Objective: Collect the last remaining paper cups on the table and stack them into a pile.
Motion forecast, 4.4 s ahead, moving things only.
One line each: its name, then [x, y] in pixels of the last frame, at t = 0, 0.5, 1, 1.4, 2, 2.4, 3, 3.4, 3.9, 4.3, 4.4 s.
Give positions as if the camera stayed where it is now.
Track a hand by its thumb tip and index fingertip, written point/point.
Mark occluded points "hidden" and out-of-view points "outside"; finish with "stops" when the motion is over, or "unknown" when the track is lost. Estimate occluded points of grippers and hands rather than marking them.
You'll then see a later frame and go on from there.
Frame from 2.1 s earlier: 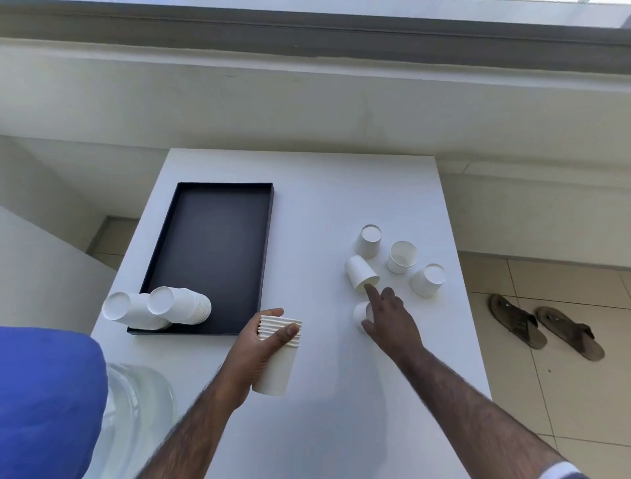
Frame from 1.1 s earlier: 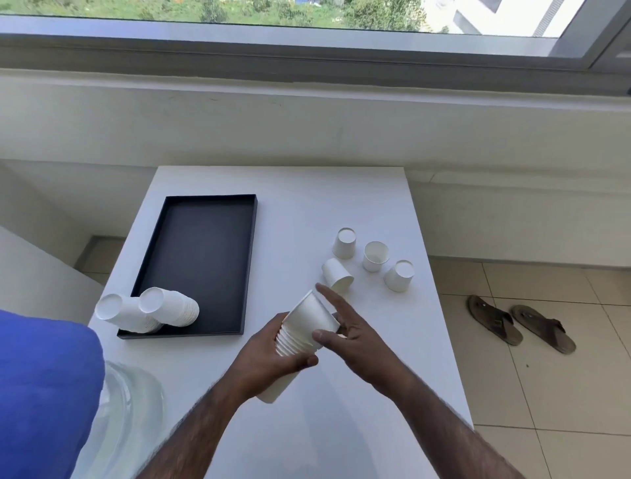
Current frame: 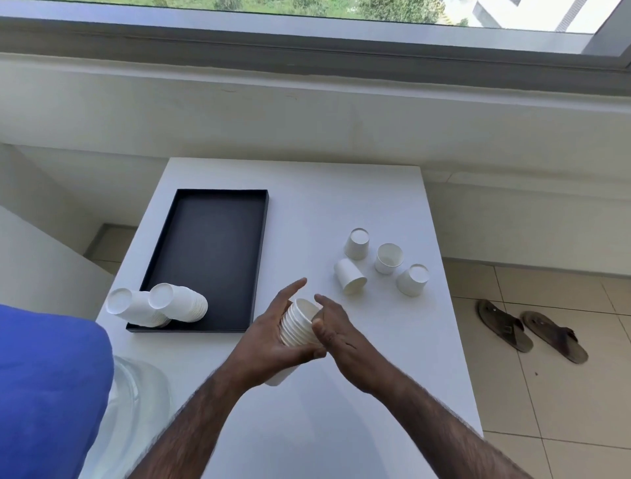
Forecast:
stack of white paper cups: [294, 336] [279, 338] [267, 343] [319, 343] [447, 343] [465, 363] [392, 295] [393, 314] [461, 363] [460, 343] [454, 312]
white paper cup: [350, 277] [346, 273] [319, 296] hidden hidden hidden hidden hidden hidden hidden hidden
white paper cup: [357, 243] [357, 243] [357, 243] [357, 243] [357, 243] [349, 248] [334, 325] [361, 331] hidden hidden hidden
white paper cup: [387, 259] [387, 259] [387, 259] [387, 259] [387, 259] [387, 259] [387, 259] [387, 259] [387, 259] [378, 256] [373, 268]
left hand: [326, 352]/[310, 282] [305, 350]/[287, 296] [296, 358]/[270, 286] [353, 342]/[336, 292] [365, 253]/[368, 228] [353, 252]/[349, 239] [324, 313]/[347, 321] [353, 305]/[386, 322] [388, 283]/[367, 245] [385, 273]/[372, 251] [379, 285]/[370, 259]
right hand: [314, 321]/[302, 303] [349, 275]/[354, 287] [333, 291]/[328, 288] [344, 324]/[347, 294] [426, 362]/[465, 312] [439, 376]/[488, 328] [368, 317]/[418, 279] [375, 337]/[415, 304] [440, 383]/[489, 341] [438, 356]/[489, 315] [432, 327]/[485, 288]

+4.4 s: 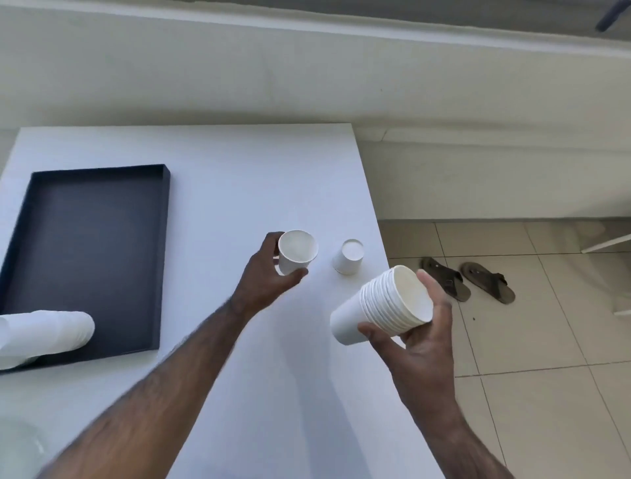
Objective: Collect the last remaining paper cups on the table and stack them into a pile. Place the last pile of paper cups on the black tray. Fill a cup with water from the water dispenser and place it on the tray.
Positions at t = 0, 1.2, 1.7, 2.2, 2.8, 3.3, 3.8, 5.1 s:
stack of white paper cups: [381, 306] [168, 361] [153, 334] [183, 366] [105, 330] [99, 325] [95, 334] [95, 334]
white paper cup: [349, 257] [344, 257] [285, 345] [207, 386] hidden hidden hidden hidden
left hand: [305, 272]/[291, 242] [214, 397]/[126, 305] [146, 342]/[135, 318] [116, 391]/[141, 367] [105, 362]/[120, 338] [62, 330]/[115, 315] [39, 353]/[82, 344] outside
right hand: [356, 329]/[415, 273] [356, 275]/[340, 244] [291, 362]/[301, 338] [195, 416]/[212, 364] [92, 347]/[88, 307] [78, 342]/[71, 313] [121, 347]/[129, 307] outside

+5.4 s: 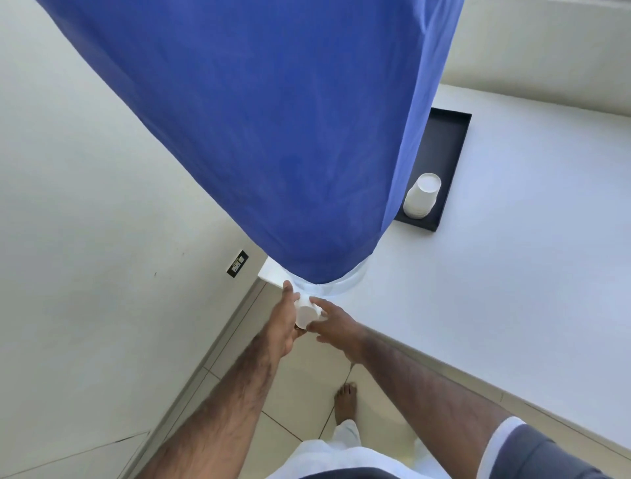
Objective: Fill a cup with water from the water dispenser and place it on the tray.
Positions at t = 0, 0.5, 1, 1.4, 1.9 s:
white paper cup: [307, 313] [343, 322] [467, 242] [458, 178] [436, 177]
left hand: [287, 281]/[304, 298] [339, 298]/[344, 306] [466, 233]/[471, 228] [455, 176]/[455, 168] [430, 171]/[419, 165]
right hand: [308, 327]/[310, 300] [342, 335]/[334, 308] [465, 251]/[454, 233] [460, 193]/[459, 178] [446, 181]/[445, 166]

